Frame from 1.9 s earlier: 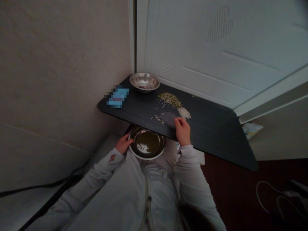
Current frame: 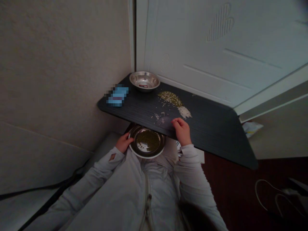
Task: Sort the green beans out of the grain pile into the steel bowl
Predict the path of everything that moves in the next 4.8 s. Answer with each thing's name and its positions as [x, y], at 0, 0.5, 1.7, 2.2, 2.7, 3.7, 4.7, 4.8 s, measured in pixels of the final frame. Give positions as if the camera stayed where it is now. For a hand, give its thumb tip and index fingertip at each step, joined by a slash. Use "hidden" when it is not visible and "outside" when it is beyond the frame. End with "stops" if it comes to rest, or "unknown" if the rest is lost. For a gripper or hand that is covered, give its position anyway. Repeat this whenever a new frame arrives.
clear plastic scraper: [166, 123] [166, 123] [171, 121] [171, 122] [169, 123] [170, 116] [168, 117] [167, 117]
right hand: [174, 121]/[172, 124] [174, 122]/[172, 124] [179, 121]/[176, 122] [179, 122]/[176, 123] [178, 122]/[175, 124] [179, 117]/[176, 119] [176, 117]/[174, 118] [175, 117]/[174, 119]

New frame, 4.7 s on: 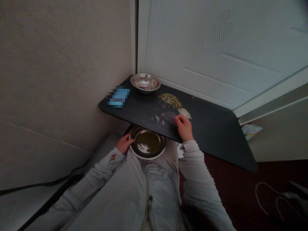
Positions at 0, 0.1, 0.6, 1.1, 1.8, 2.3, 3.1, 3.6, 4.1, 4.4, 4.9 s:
clear plastic scraper: [168, 118] [168, 118] [168, 119] [168, 120] [167, 121] [167, 123] [166, 124] [172, 129] [168, 131] [175, 123] [176, 113]
right hand: [176, 118]/[174, 120] [176, 118]/[174, 120] [175, 119]/[174, 122] [176, 120]/[175, 122] [175, 120]/[173, 123] [174, 121]/[173, 124] [174, 122]/[173, 125] [180, 128]/[178, 131] [175, 131]/[174, 134] [183, 126]/[180, 126] [182, 115]/[181, 114]

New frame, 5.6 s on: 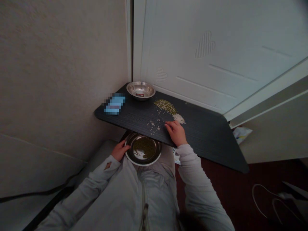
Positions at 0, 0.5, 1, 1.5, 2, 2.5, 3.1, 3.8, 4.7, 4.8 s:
clear plastic scraper: [161, 122] [156, 126] [145, 127] [159, 124] [174, 122] [179, 122] [179, 121] [175, 107] [164, 104] [163, 104]
right hand: [167, 126]/[165, 124] [165, 128]/[162, 126] [150, 131]/[150, 129] [164, 127]/[164, 126] [179, 124]/[179, 125] [183, 124]/[183, 123] [185, 123]/[184, 122] [177, 102]/[176, 102] [167, 97]/[167, 98] [164, 97]/[164, 97]

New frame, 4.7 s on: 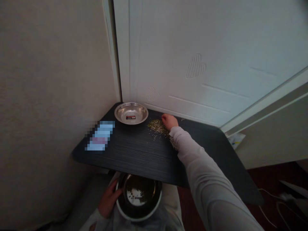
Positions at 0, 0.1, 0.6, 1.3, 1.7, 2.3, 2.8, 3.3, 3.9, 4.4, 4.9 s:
clear plastic scraper: [160, 128] [158, 127] [151, 126] [153, 139] [161, 129] [162, 125] [160, 131] [162, 134] [148, 133] [136, 143] [151, 135]
pile of mixed green beans and grains: [158, 127] [158, 127] [157, 131] [160, 133] [159, 136] [161, 136] [159, 138] [160, 139] [155, 141] [165, 134] [155, 141]
right hand: [162, 119]/[162, 118] [159, 119]/[158, 118] [158, 126]/[157, 126] [163, 140]/[160, 142] [165, 130]/[163, 129] [167, 122]/[166, 122] [168, 133]/[167, 133] [169, 132]/[168, 131] [153, 131]/[153, 131] [147, 145]/[146, 146] [162, 139]/[159, 137]

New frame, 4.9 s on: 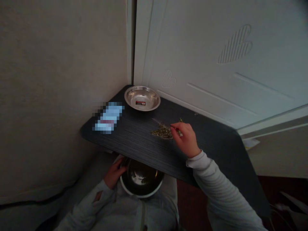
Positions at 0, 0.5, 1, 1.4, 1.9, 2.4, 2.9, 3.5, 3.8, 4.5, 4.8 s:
clear plastic scraper: [162, 124] [164, 134] [168, 134] [162, 131] [159, 134] [157, 137] [156, 140] stops
pile of mixed green beans and grains: [165, 132] [165, 136] [170, 135] [167, 134] [167, 137] [168, 138] [171, 140] stops
left hand: [128, 166]/[130, 158] [127, 171]/[129, 163] [126, 173]/[129, 163] [125, 172]/[128, 164] stops
right hand: [173, 131]/[170, 128] [172, 137]/[169, 134] [178, 139]/[175, 135] [171, 134]/[168, 131] [168, 137]/[165, 134] [167, 138]/[164, 137] [166, 141]/[163, 139] stops

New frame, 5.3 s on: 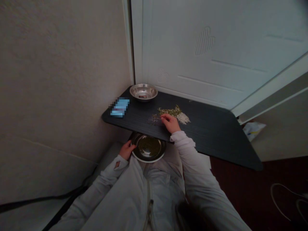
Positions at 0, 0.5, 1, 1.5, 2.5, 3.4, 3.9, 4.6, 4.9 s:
clear plastic scraper: [155, 119] [154, 120] [154, 121] [155, 121] [155, 120] [152, 130] [152, 131] [168, 119] [180, 122]
right hand: [162, 119]/[160, 118] [162, 120]/[160, 119] [161, 121]/[159, 120] [162, 120]/[160, 119] [162, 119]/[161, 119] [158, 126]/[157, 128] [157, 127]/[157, 129] [175, 119]/[174, 121] [187, 122]/[185, 124]

